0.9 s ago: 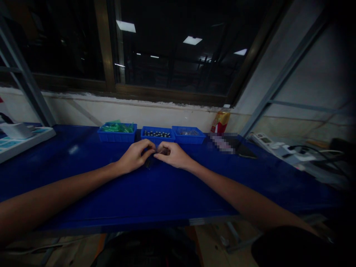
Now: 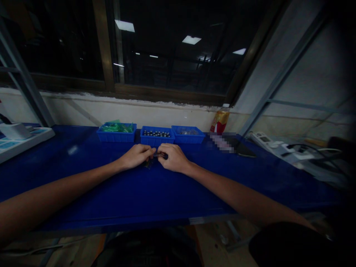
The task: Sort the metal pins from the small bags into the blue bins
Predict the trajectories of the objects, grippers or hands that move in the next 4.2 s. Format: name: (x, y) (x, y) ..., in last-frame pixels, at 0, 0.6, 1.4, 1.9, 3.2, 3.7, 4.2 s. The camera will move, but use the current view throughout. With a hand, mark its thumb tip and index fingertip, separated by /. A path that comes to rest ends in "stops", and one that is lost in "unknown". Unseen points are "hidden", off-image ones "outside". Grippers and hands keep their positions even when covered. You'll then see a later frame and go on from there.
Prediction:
small clear plastic bag of pins: (155, 156) (153, 153) (154, 146) (158, 147) (154, 149) (155, 152) (153, 146)
left hand: (156, 150)/(152, 159) (150, 147)/(150, 148) (147, 143)/(151, 147) (154, 153)/(155, 151) (153, 145)/(150, 146) (155, 149)/(155, 150) (153, 149)/(149, 148)
right hand: (161, 156)/(160, 158) (161, 150)/(156, 144) (159, 147)/(159, 142) (166, 141)/(161, 142) (156, 152)/(157, 152) (159, 148)/(158, 151) (155, 149)/(155, 152)

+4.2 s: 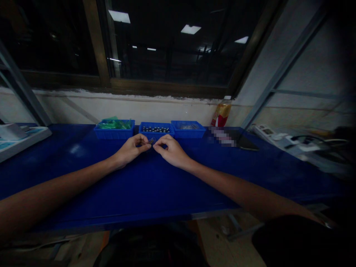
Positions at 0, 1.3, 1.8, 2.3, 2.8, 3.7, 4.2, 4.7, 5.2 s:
small clear plastic bag of pins: (152, 142) (150, 142) (155, 153) (153, 144) (150, 143) (154, 148) (153, 152) (152, 143) (151, 146)
small clear plastic bag: hidden hidden hidden hidden hidden (156, 156) (160, 157) (163, 158) (163, 158)
left hand: (151, 146)/(148, 144) (153, 144)/(149, 152) (156, 159)/(149, 157) (158, 152)/(153, 157) (150, 143)/(150, 150) (154, 147)/(151, 152) (153, 150)/(147, 155) (151, 136)/(151, 153) (151, 147)/(149, 152)
right hand: (154, 146)/(154, 148) (155, 151)/(154, 152) (154, 147)/(155, 156) (157, 145)/(155, 147) (155, 151)/(148, 148) (157, 147)/(158, 149) (157, 149)/(157, 151) (160, 142)/(155, 143) (155, 149)/(152, 149)

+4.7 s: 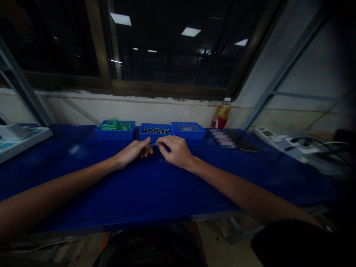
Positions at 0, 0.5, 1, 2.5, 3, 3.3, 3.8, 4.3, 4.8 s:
left hand: (151, 138)/(152, 154) (152, 149)/(149, 153) (150, 142)/(148, 141) (150, 145)/(153, 144) (152, 141)/(154, 149) (146, 136)/(151, 148) (147, 140)/(148, 142) (156, 154)/(157, 151) (149, 140)/(150, 149)
right hand: (160, 144)/(156, 144) (155, 150)/(152, 150) (159, 140)/(160, 143) (158, 137)/(154, 148) (157, 144)/(151, 144) (158, 146)/(150, 143) (154, 148)/(151, 148) (157, 143)/(156, 148) (157, 148)/(148, 146)

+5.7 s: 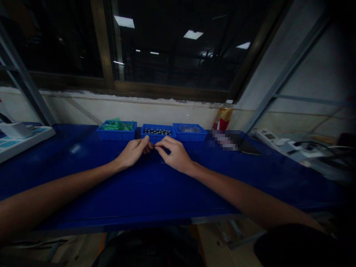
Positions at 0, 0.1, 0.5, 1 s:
left hand: (149, 136)/(153, 149) (152, 140)/(152, 150) (151, 144)/(150, 144) (151, 146)/(152, 149)

